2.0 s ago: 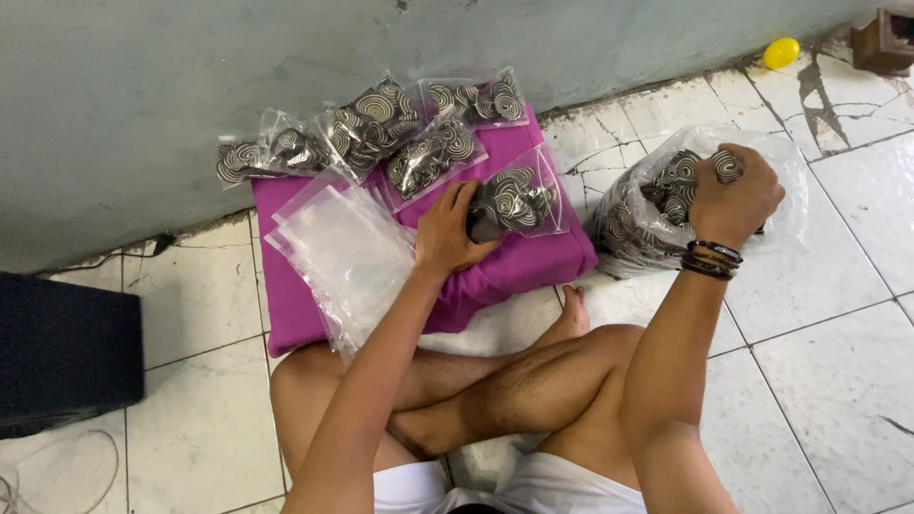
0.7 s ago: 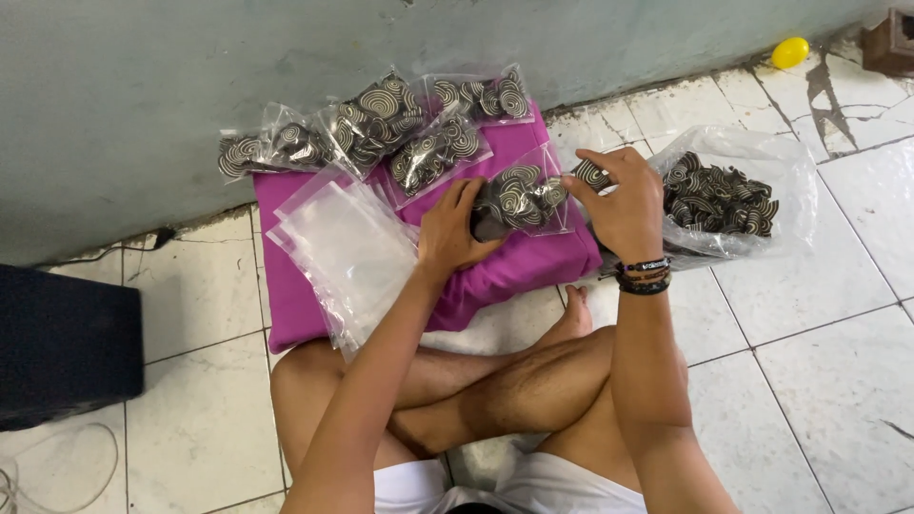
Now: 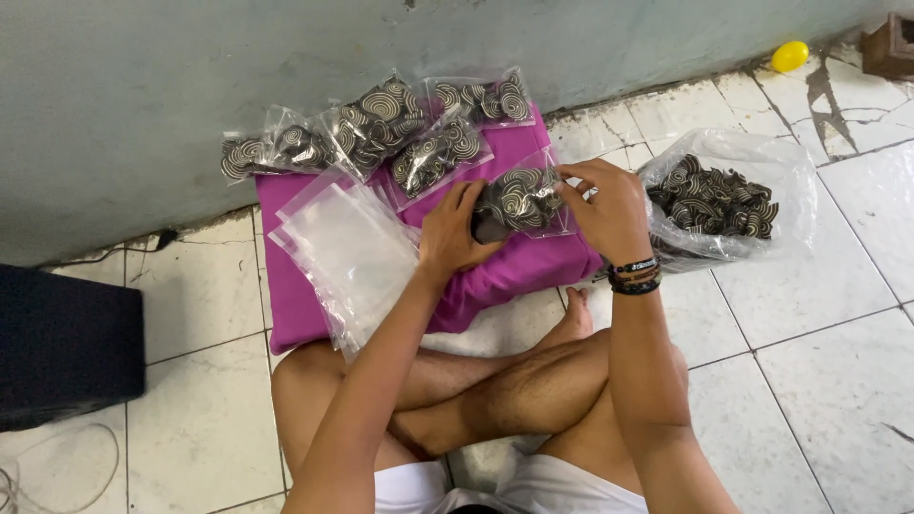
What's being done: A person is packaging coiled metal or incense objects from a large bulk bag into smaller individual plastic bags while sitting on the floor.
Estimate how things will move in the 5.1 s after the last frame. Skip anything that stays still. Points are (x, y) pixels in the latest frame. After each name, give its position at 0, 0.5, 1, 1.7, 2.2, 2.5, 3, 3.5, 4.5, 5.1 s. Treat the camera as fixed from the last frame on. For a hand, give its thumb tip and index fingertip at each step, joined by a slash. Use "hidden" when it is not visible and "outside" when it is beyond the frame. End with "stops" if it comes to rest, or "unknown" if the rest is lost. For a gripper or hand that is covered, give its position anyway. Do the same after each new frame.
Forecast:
left hand: (503, 243)/(485, 182) (501, 243)/(485, 184) (503, 241)/(483, 183) (502, 246)/(486, 186) (505, 244)/(483, 185) (506, 240)/(482, 183) (505, 244)/(482, 183) (506, 236)/(472, 178) (516, 239)/(481, 182) (517, 242)/(489, 201)
right hand: (562, 184)/(556, 169) (562, 188)/(561, 168) (568, 184)/(565, 166) (555, 198)/(540, 179) (558, 190)/(550, 170) (560, 185)/(557, 171) (554, 192)/(543, 175) (538, 210)/(550, 200) (548, 187)/(556, 175) (545, 190)/(548, 176)

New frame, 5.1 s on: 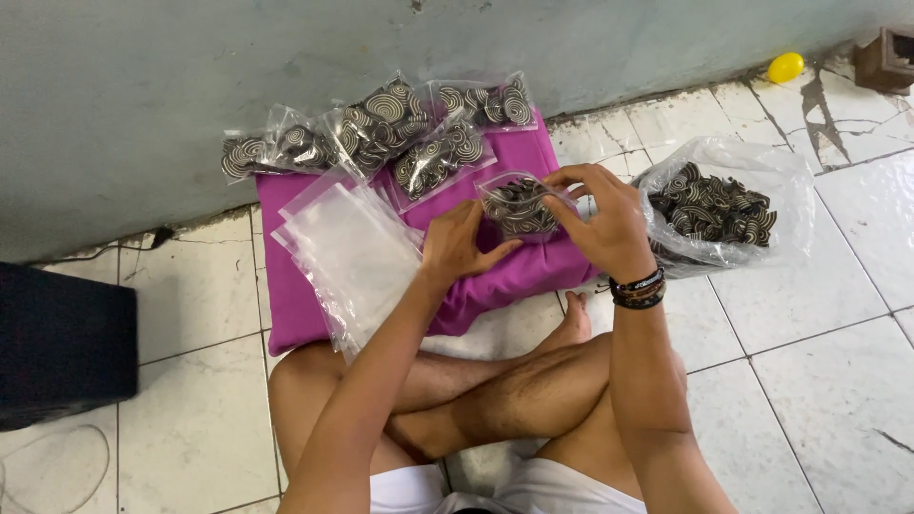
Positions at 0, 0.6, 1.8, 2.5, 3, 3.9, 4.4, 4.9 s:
small clear bag of spiral pieces: (517, 207) (514, 210) (515, 213) (511, 216) (510, 217) (526, 205) (533, 212) (534, 215)
left hand: (519, 245)/(492, 204) (517, 248)/(492, 203) (517, 245)/(491, 198) (513, 247)/(492, 208) (506, 245)/(491, 209) (485, 180)/(493, 155) (522, 193)/(528, 181) (518, 182)/(520, 192)
right hand: (549, 195)/(553, 181) (541, 201)/(540, 180) (535, 202)/(534, 193) (533, 204)/(533, 180) (532, 197)/(528, 198) (555, 185)/(552, 183) (558, 192)/(558, 188) (556, 200)/(554, 191)

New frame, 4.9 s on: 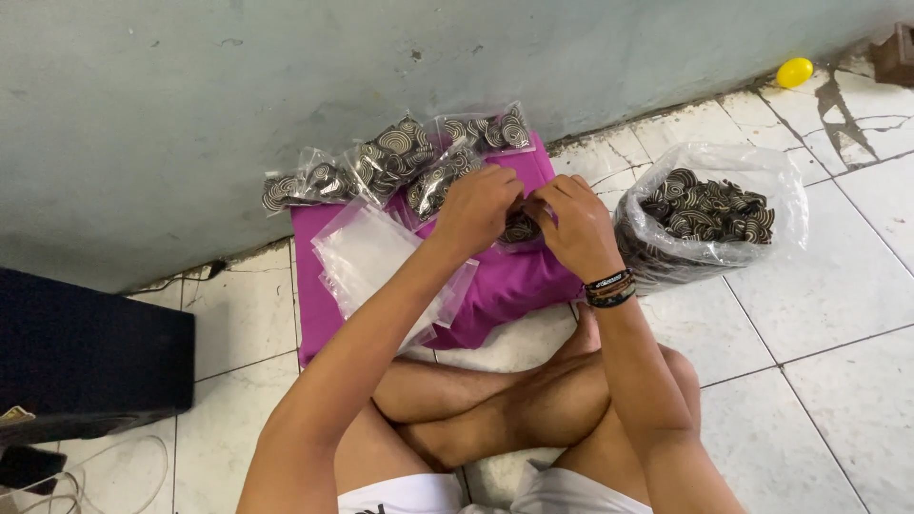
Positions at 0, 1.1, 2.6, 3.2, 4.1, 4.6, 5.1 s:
small clear bag of spiral pieces: (521, 224) (519, 225) (528, 218) (546, 205) (465, 110) (444, 125) (447, 129)
left hand: (506, 196)/(509, 205) (498, 210)/(502, 207) (501, 202)/(505, 199) (532, 193)/(536, 193) (432, 90)/(436, 89) (403, 115)/(385, 105) (412, 114)/(388, 106)
right hand: (539, 209)/(536, 201) (526, 206)/(532, 204) (551, 198)/(548, 194) (558, 190)/(550, 189) (573, 164)/(593, 128) (516, 200)/(520, 166) (500, 209)/(503, 177)

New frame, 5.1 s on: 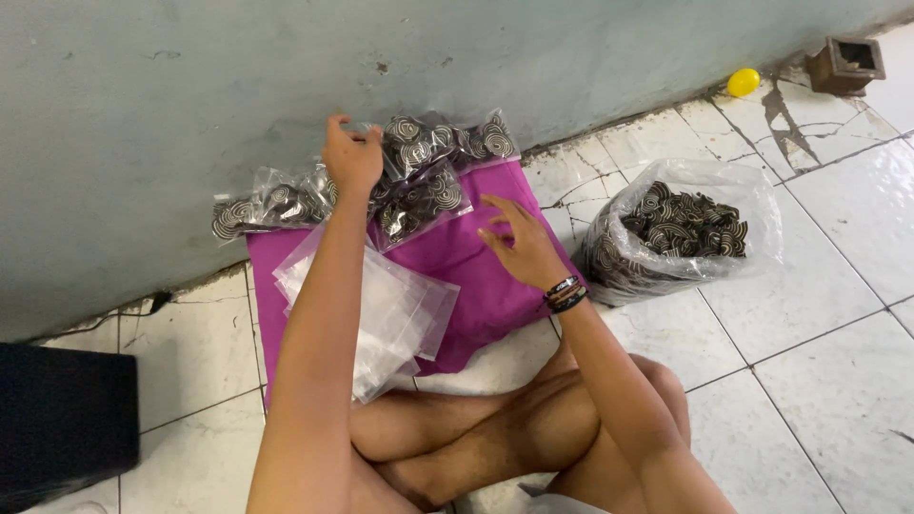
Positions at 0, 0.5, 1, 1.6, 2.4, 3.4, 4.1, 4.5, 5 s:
empty clear zip bag: (414, 307) (414, 307) (416, 302) (412, 313) (449, 263) (452, 242) stops
left hand: (379, 129)/(352, 121) (382, 272)/(364, 244) (430, 350)/(380, 270) (426, 347)/(391, 277) (427, 350)/(382, 279) (425, 346)/(372, 282) (429, 328)/(394, 269) (433, 298)/(387, 244) (455, 335)/(440, 268)
right hand: (481, 232)/(482, 198) (439, 314)/(442, 275) (429, 314)/(424, 275) (419, 322)/(403, 289) (488, 277)/(490, 257) (477, 272)/(484, 259) (482, 273)/(485, 259) (490, 270)/(491, 255) (490, 275)/(492, 263)

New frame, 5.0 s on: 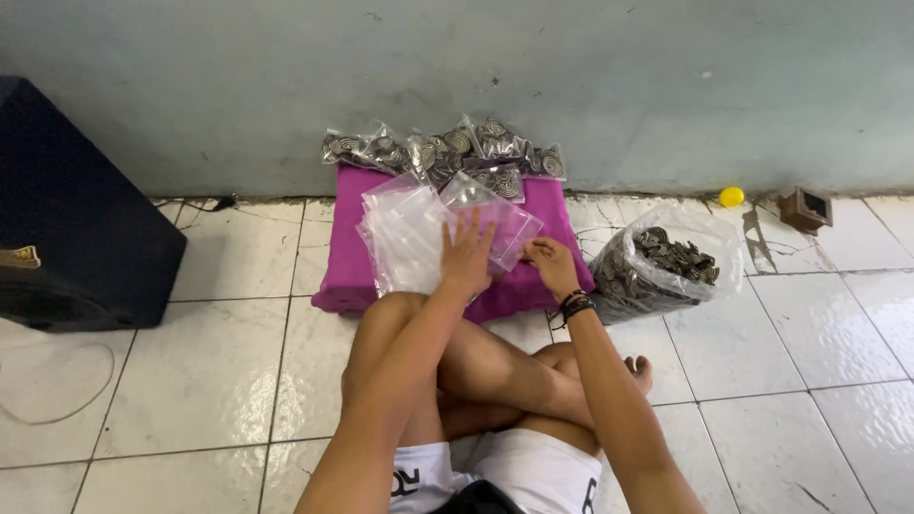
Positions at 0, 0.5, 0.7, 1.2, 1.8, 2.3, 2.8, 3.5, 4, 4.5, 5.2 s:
empty clear zip bag: (494, 221) (491, 211) (492, 209) (484, 220) (493, 220) (504, 224) (516, 219) (519, 219) (519, 225) stops
left hand: (488, 278)/(494, 224) (515, 266)/(511, 229) (516, 265)/(512, 229) (521, 261)/(514, 235) (519, 257)/(523, 233) (512, 261)/(534, 218) (522, 266)/(550, 197) (524, 264)/(547, 193) (515, 263)/(552, 202) (518, 264)/(562, 219) (503, 254)/(516, 199)
right hand: (525, 244)/(527, 240) (533, 224)/(531, 225) (530, 225)/(530, 220) (522, 232)/(530, 219) (521, 230)/(530, 217) (532, 232)/(540, 214) (540, 229)/(543, 214) (547, 226)/(545, 216) (536, 234)/(545, 225) (529, 235)/(529, 244) (527, 233)/(525, 237)

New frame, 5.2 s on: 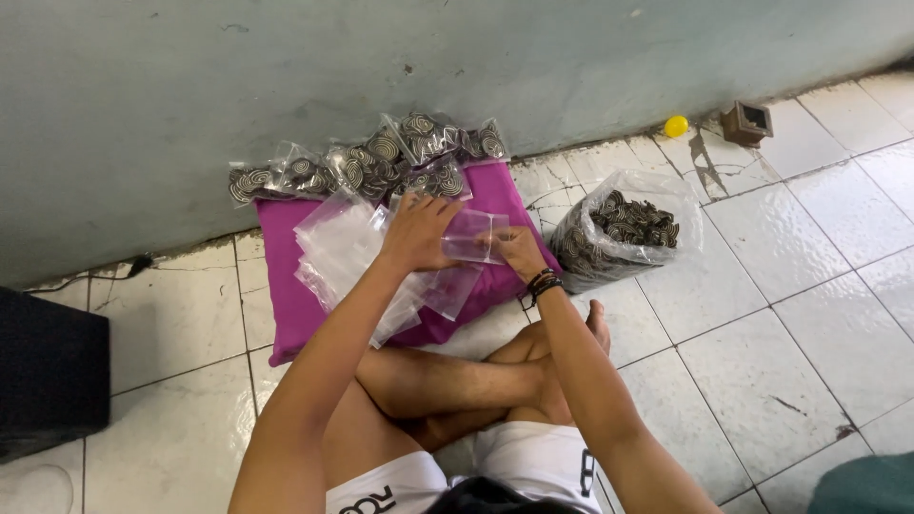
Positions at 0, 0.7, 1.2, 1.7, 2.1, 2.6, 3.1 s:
empty clear zip bag: (471, 236) (446, 238) (450, 238) (448, 238) (449, 239) (450, 228) (446, 227)
left hand: (463, 269)/(463, 206) (425, 277)/(415, 214) (429, 271)/(416, 213) (434, 273)/(414, 211) (439, 268)/(414, 209) (429, 263)/(408, 210) (425, 259)/(405, 207)
right hand: (483, 237)/(482, 239) (473, 242)/(476, 242) (477, 242)/(476, 241) (475, 241)/(476, 239) (476, 242)/(479, 238) (583, 201)/(584, 197) (588, 222)/(601, 221)

